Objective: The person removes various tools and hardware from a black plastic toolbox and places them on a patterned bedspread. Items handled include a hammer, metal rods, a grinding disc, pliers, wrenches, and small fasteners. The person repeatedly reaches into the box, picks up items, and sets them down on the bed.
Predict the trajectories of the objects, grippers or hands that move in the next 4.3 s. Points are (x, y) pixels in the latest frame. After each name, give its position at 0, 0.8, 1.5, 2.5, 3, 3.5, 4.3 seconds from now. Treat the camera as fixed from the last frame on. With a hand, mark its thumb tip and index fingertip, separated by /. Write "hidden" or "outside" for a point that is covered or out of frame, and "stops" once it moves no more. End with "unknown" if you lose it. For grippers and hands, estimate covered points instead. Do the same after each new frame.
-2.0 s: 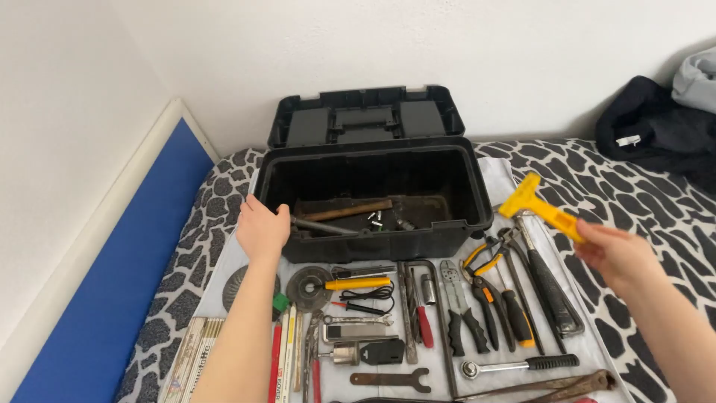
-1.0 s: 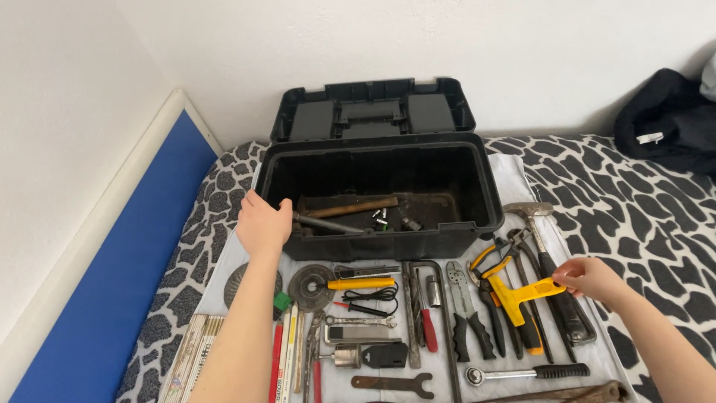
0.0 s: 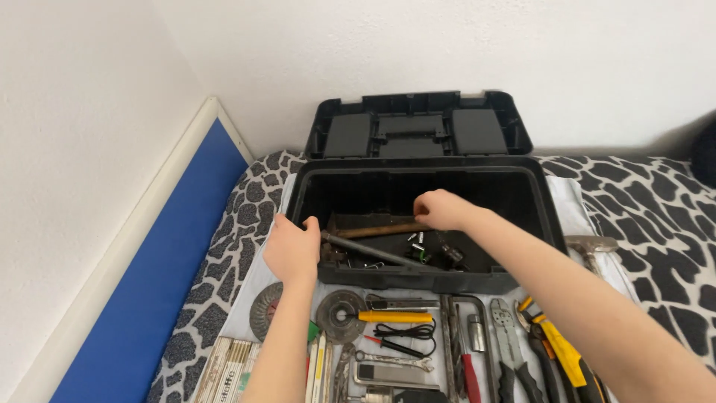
long gray metal rod: (378, 253) (386, 246) (382, 218) outside outside outside hidden
left hand: (304, 226)/(291, 227) (302, 226)/(291, 228) (301, 217)/(284, 212) (232, 328)/(236, 302) (253, 335)/(259, 309) (352, 269)/(347, 239) (340, 216)/(334, 215)
right hand: (418, 219)/(415, 215) (376, 253)/(380, 244) (392, 215)/(385, 195) outside outside outside/(421, 391) (437, 222)/(434, 218)

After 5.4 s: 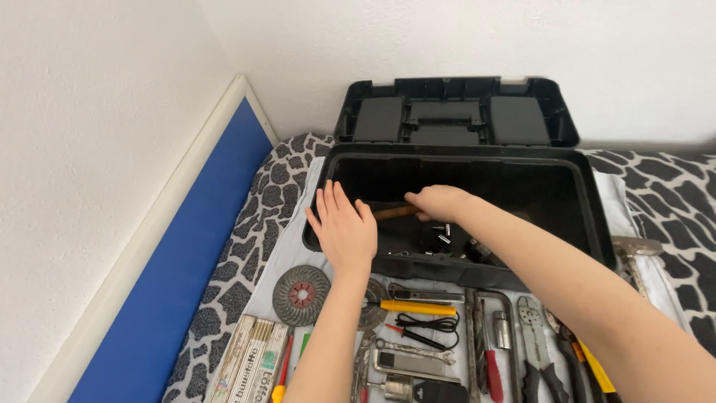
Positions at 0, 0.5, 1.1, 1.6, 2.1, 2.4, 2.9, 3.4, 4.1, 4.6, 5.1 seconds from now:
wooden-handled hammer: (395, 212) (409, 212) (408, 194) (540, 172) outside (657, 296) (641, 301) (633, 314) (638, 321) stops
black plastic toolbox: (459, 207) (451, 207) (452, 205) (446, 204) (445, 202) (445, 202) (444, 201) (442, 202) (453, 210) (457, 205) (460, 208)
left hand: (356, 204)/(338, 186) (356, 198)/(335, 184) (355, 194)/(334, 184) (359, 208)/(341, 188) (363, 208)/(347, 196) (362, 209)/(347, 195) (362, 208)/(347, 198) (367, 207)/(338, 189) (315, 206)/(313, 199) stops
right hand: (421, 220)/(411, 201) (441, 223)/(430, 204) (440, 210)/(438, 202) (545, 215)/(567, 207) (708, 311)/outside (654, 321)/(673, 336) (636, 333)/(654, 337) (618, 335)/(643, 336) (465, 210)/(461, 201) (369, 230)/(356, 221) (363, 251)/(350, 246)

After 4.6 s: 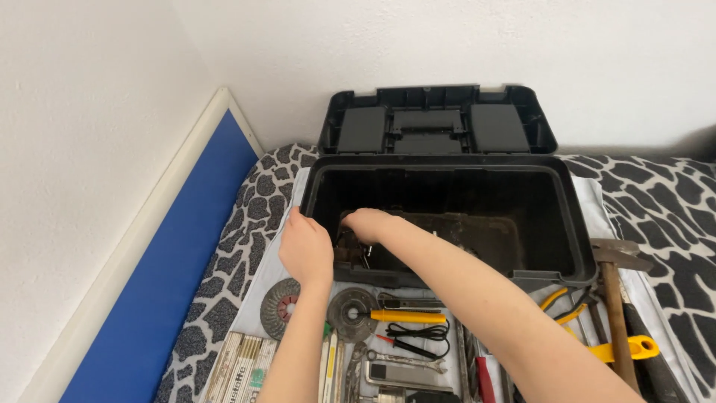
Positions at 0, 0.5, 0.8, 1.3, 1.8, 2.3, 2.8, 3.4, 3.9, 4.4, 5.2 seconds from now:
dark forked metal tool head: (350, 249) (345, 249) (345, 248) (374, 201) (306, 237) (253, 274) (273, 291) stops
bent wire bracket: (366, 257) (366, 257) (366, 257) (366, 257) (366, 257) (366, 257) (366, 257) (366, 257) (366, 257) (349, 243) (350, 223)
left hand: (297, 217)/(297, 211) (299, 215)/(299, 211) (300, 212)/(300, 211) (356, 214)/(334, 182) (333, 270)/(274, 220) (280, 293)/(238, 279) (291, 310)/(261, 303) (293, 281)/(253, 272) (312, 197)/(308, 213) (300, 206)/(309, 226) (300, 207)/(309, 224)
right hand: (358, 240)/(344, 231) (352, 261)/(339, 257) (350, 262)/(338, 251) (375, 217)/(366, 189) (382, 219)/(375, 198) (416, 246)/(422, 238) (419, 251)/(424, 246) (418, 252)/(423, 249) (418, 255)/(425, 256) (359, 229)/(355, 225) (359, 201)/(362, 203)

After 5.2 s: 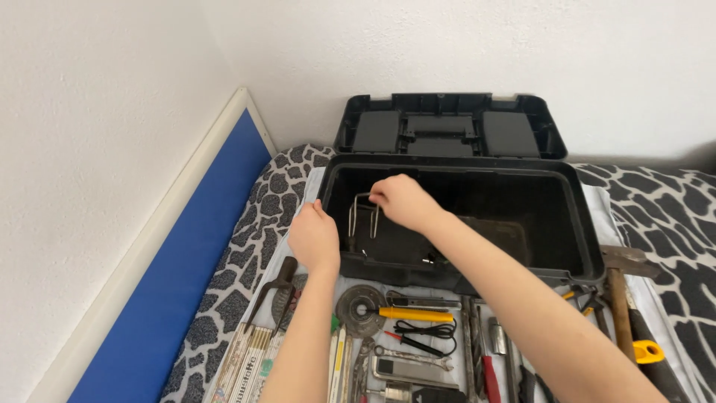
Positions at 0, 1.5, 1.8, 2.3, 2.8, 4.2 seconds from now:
bent wire bracket: (364, 218) (497, 379) (488, 368) (480, 364) (483, 370) (483, 370)
dark cylindrical metal fitting: (477, 256) (477, 256) (477, 256) (477, 256) (477, 256) (474, 239)
left hand: (315, 202)/(322, 219) (329, 208)/(313, 198) (329, 207)/(313, 199) (332, 206)/(312, 201) (324, 198)/(318, 222) (316, 213)/(318, 241)
right hand: (371, 198)/(373, 201) outside/(504, 402) (506, 395)/(500, 388) (507, 397)/(500, 384) (543, 315)/(531, 296) (463, 246)/(477, 238)

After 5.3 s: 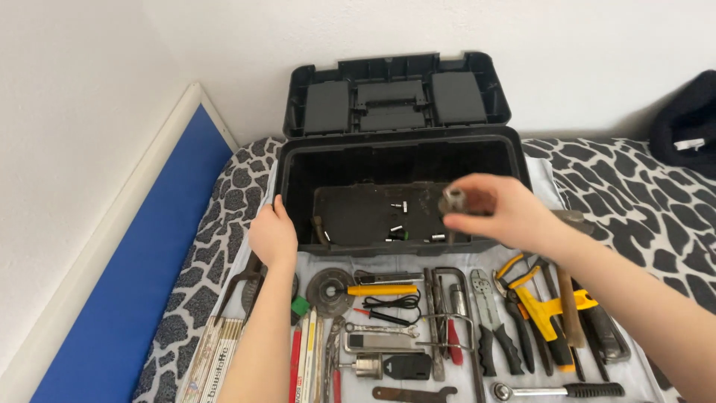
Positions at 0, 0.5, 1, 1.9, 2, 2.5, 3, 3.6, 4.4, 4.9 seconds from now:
dark cylindrical metal fitting: (461, 201) (415, 377) (359, 396) hidden hidden hidden hidden hidden (357, 390) (357, 390)
thick L-shaped metal rod: (323, 236) (323, 236) (323, 236) (323, 236) (323, 236) (323, 236) (323, 234) (358, 197) (592, 170) (584, 273)
right hand: (446, 231)/(445, 194) (408, 398)/(400, 372) outside/(363, 388) (355, 214)/(354, 206) (345, 212)/(343, 207) (314, 231)/(313, 220) (306, 227)/(309, 210) (386, 151)/(380, 132) (710, 69)/(707, 47) (656, 214)/(662, 209)

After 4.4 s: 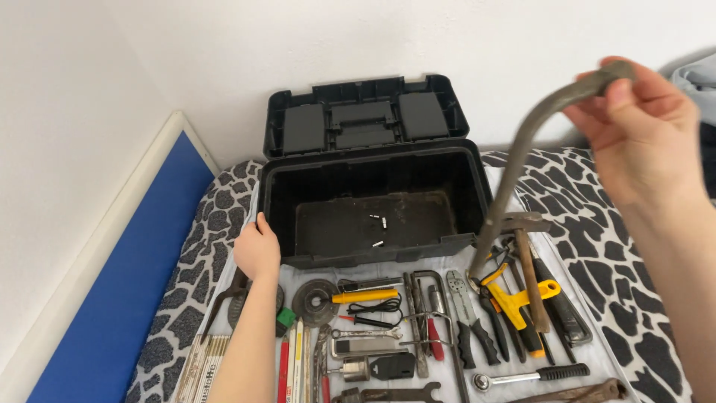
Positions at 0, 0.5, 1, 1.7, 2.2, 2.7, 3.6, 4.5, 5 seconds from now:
thick L-shaped metal rod: (516, 157) (532, 252) (483, 266) (482, 277) (465, 286) stops
small silver socket: (384, 223) (384, 223) (384, 223) (384, 223) (384, 223) (384, 226) (364, 211) (454, 372) (440, 366)
right hand: (604, 82)/(600, 66) (595, 205)/(600, 201) (529, 222)/(533, 226) (522, 237)/(532, 243) (442, 178)/(438, 171) (381, 225)/(386, 216) (365, 220)/(367, 210) (453, 380)/(452, 366) (454, 384)/(441, 363)

